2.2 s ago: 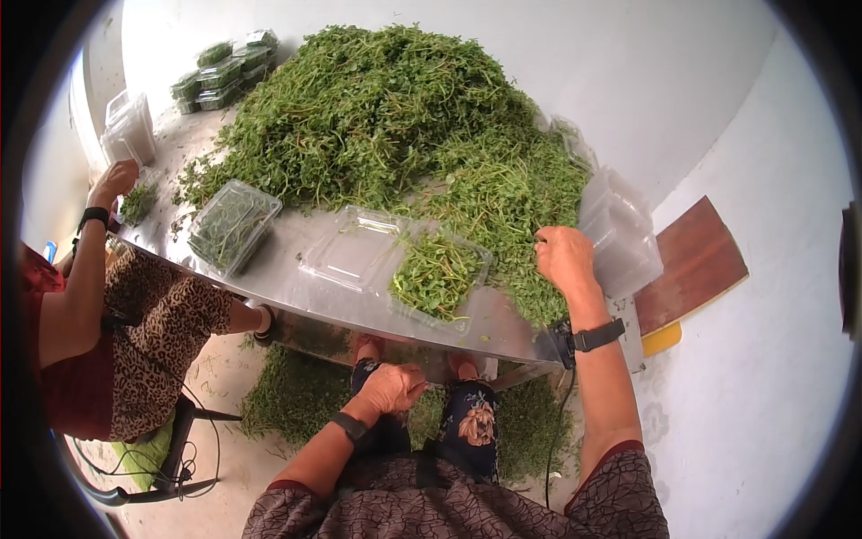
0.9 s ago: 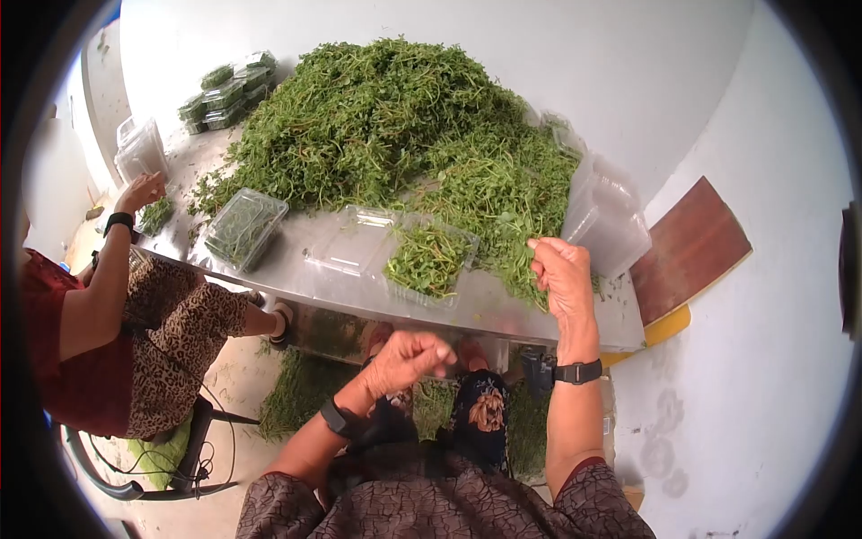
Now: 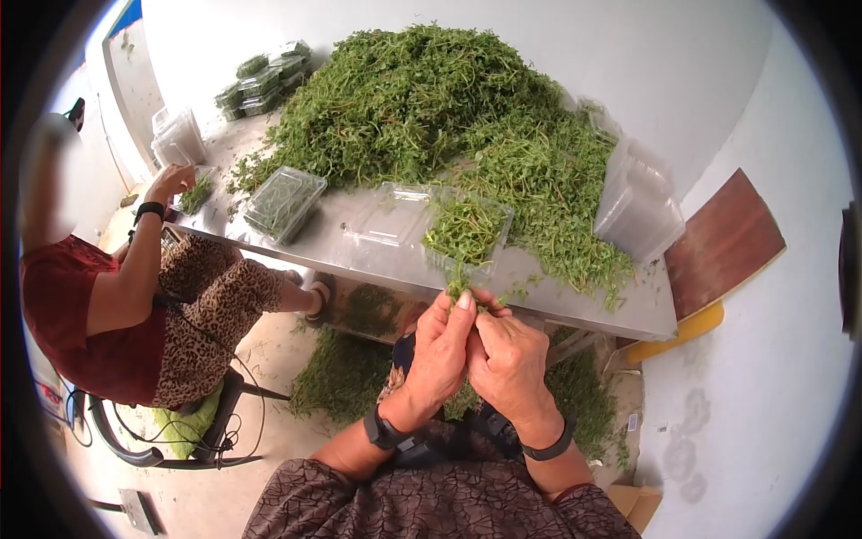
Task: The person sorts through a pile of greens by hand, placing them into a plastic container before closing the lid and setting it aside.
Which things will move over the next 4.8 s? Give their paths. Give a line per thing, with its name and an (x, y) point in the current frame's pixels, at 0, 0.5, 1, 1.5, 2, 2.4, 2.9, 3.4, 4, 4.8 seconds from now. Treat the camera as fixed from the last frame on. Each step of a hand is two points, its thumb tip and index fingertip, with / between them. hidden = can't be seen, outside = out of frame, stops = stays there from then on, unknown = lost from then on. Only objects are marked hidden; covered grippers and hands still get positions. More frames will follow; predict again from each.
leafy green sprig: (459, 287) (380, 248) (441, 194) hidden hidden hidden hidden hidden hidden hidden
left hand: (467, 296)/(488, 296) (389, 256)/(409, 265) (433, 215)/(435, 215) (464, 258)/(480, 220) (454, 262)/(467, 210) (441, 248)/(452, 240) (455, 250)/(478, 247) (410, 257)/(437, 244) (450, 251)/(462, 239) (473, 282)/(470, 259)
right hand: (474, 327)/(477, 320) (501, 350)/(500, 342) (509, 383)/(510, 382) (512, 397)/(512, 395) (511, 398)/(511, 395) (511, 398)/(514, 401) stops

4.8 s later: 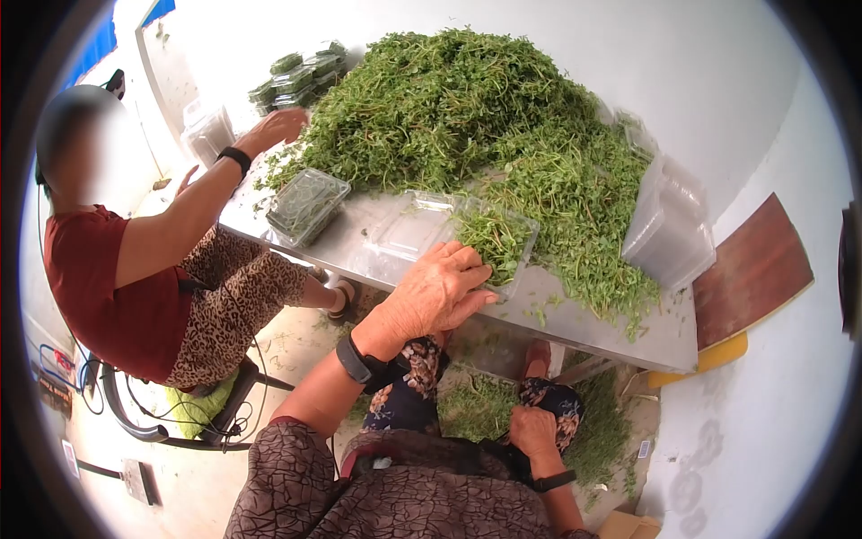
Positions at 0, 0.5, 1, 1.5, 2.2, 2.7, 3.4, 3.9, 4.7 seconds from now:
clear plastic clamshell container: (465, 240) (465, 240) (460, 247) (449, 255) (435, 248) (436, 245) (449, 248) stops
left hand: (488, 301)/(487, 276) (475, 252)/(473, 233) (445, 280)/(454, 260) (408, 267)/(425, 259) (459, 305)/(449, 272) (464, 300)/(451, 275) (461, 299)/(454, 271) (467, 306)/(463, 278) (469, 305)/(469, 282)
right hand: (516, 421)/(519, 422) (517, 421)/(520, 423) (515, 425)/(516, 423) (522, 422)/(519, 416) (486, 279)/(469, 247) (456, 256)/(452, 239) (492, 248)/(486, 230) (485, 271)/(484, 254) (489, 257)/(488, 238)

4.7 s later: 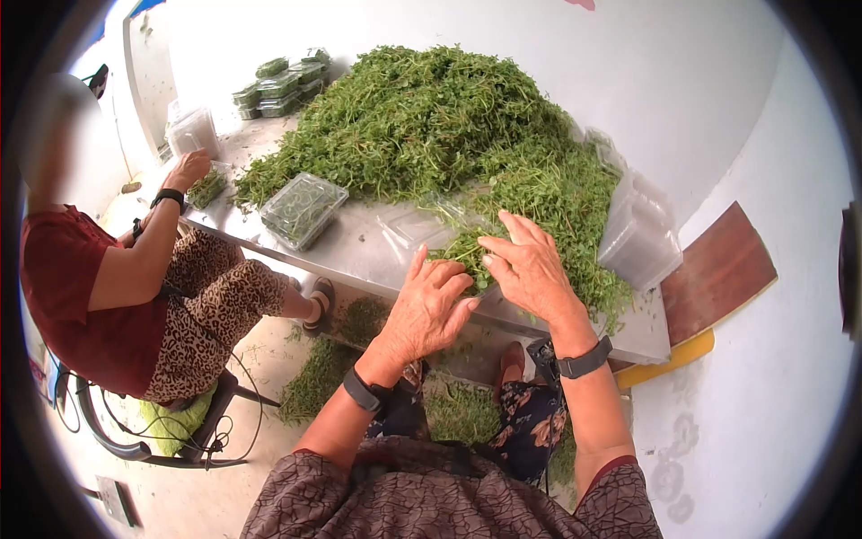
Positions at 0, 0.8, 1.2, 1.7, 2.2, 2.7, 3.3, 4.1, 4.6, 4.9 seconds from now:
small green sprig: hidden hidden hidden hidden hidden hidden hidden hidden (569, 199) (586, 197)
left hand: (471, 301)/(470, 280) (467, 299)/(468, 275) (458, 309)/(458, 272) (461, 306)/(459, 271) (458, 258)/(461, 229) (461, 263)/(459, 239) (445, 288)/(442, 252) (432, 361)/(434, 350) stops
right hand: (488, 256)/(486, 239) (483, 256)/(480, 247) (484, 241)/(482, 216) (465, 253)/(464, 243) (496, 250)/(494, 225) (488, 261)/(485, 242) (493, 307)/(494, 276) (567, 239)/(569, 219) (570, 207)/(572, 198) (589, 199)/(590, 195)

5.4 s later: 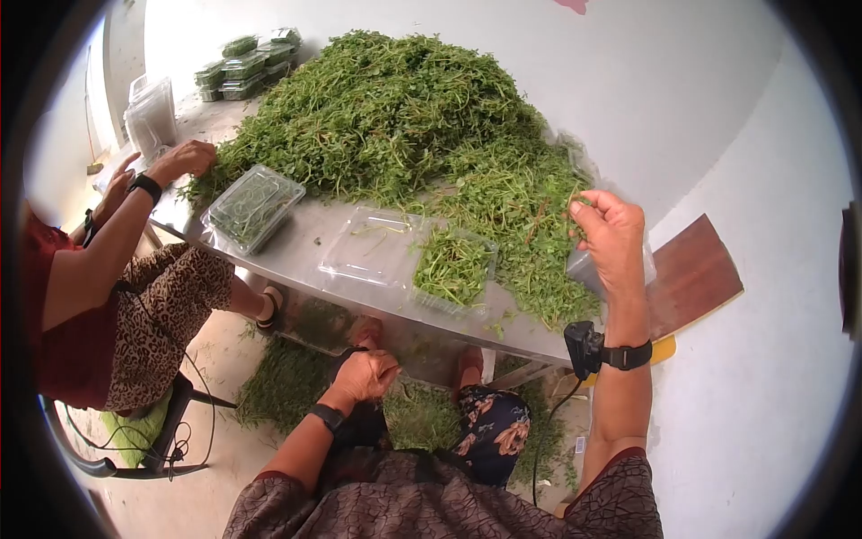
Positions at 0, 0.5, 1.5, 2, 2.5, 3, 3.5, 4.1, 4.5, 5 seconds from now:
clear plastic clamshell container: (422, 261) (422, 261) (420, 260) (415, 275) (427, 300) (439, 293) (457, 279) (449, 281) (453, 285) (448, 295)
small green sprig: (570, 216) (487, 249) hidden hidden hidden hidden hidden hidden hidden hidden
left hand: (398, 371)/(390, 370) (395, 371)/(388, 369) (400, 374)/(394, 372) (386, 373)/(387, 368) (340, 346)/(327, 302) (397, 321)/(380, 262) (435, 249)/(416, 206) (432, 243)/(420, 233) (429, 252)/(415, 242) (422, 262)/(410, 248)
right hand: (570, 203)/(565, 200) (500, 242)/(503, 227) (419, 323)/(421, 292) (428, 321)/(443, 316) (465, 337)/(469, 322) (477, 353)/(484, 317) (504, 309)/(518, 278) (496, 282)/(502, 257) (498, 292)/(527, 263) (508, 302)/(518, 279)

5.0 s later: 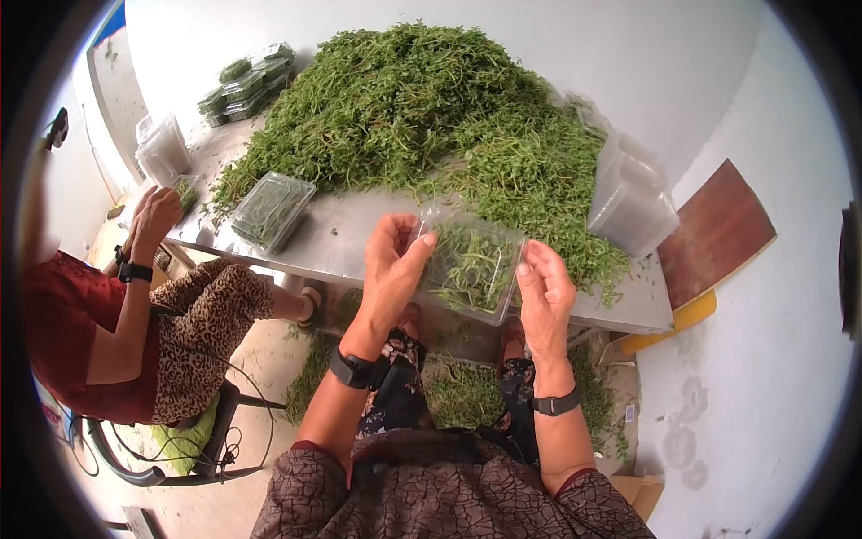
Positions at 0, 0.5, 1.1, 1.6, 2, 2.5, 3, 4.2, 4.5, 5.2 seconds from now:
clear plastic clamshell container: (469, 267) (462, 300) (429, 391) (429, 392) (439, 385) (446, 387) (446, 393) (452, 399) (451, 402) (443, 385)
left hand: (431, 235)/(418, 224) (427, 297)/(404, 270) (391, 375)/(381, 353) (384, 379)/(380, 375) (395, 402)/(386, 384) (400, 409)/(388, 394) (398, 416)/(388, 402) (396, 419)/(385, 407) (397, 422)/(388, 412) (389, 411)/(378, 402)
right hand: (521, 264)/(530, 240) (515, 298)/(518, 276) (471, 367)/(470, 366) (479, 376)/(481, 368) (497, 382)/(504, 372) (502, 394)/(516, 381) (502, 400)/(518, 388) (513, 408)/(528, 404) (515, 412)/(531, 407) (512, 391)/(522, 376)

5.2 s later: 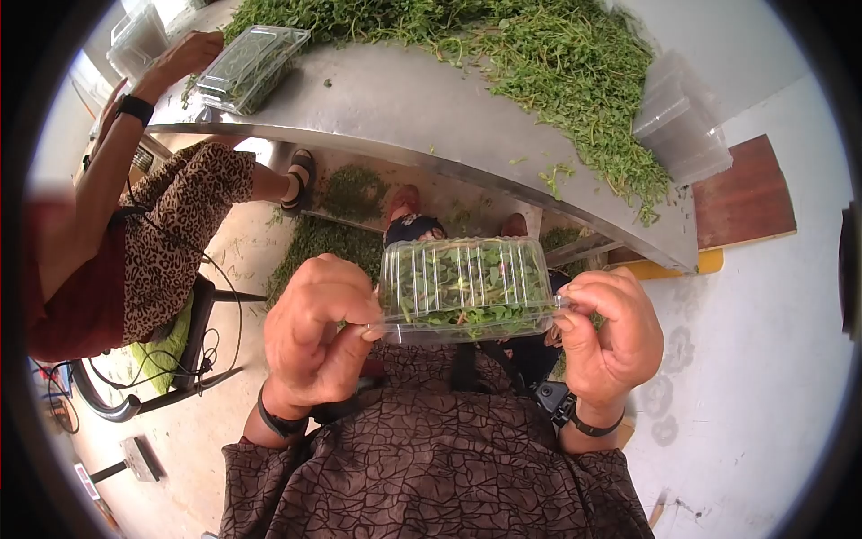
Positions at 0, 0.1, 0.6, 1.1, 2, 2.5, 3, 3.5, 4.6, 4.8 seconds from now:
clear plastic clamshell container: (465, 290) (466, 291) (480, 291) (485, 290) (474, 291) (474, 287) (473, 283) (475, 286) (481, 287) (482, 287)
left hand: (382, 321)/(368, 311) (384, 321)/(371, 312) (393, 317)/(381, 305) (393, 312)/(390, 300) (391, 306)/(382, 292) (384, 306)/(379, 292) (388, 285)/(386, 273) (389, 293)/(385, 274) (390, 310)/(406, 295) (384, 301)/(413, 284)
right hand: (553, 308)/(575, 290) (557, 309)/(576, 290) (577, 312)/(584, 294) (581, 310)/(587, 298) (578, 319)/(584, 305) (577, 318)/(581, 306) (569, 298)/(574, 286) (549, 305)/(568, 290) (573, 301)/(575, 290) (573, 300)/(573, 288)

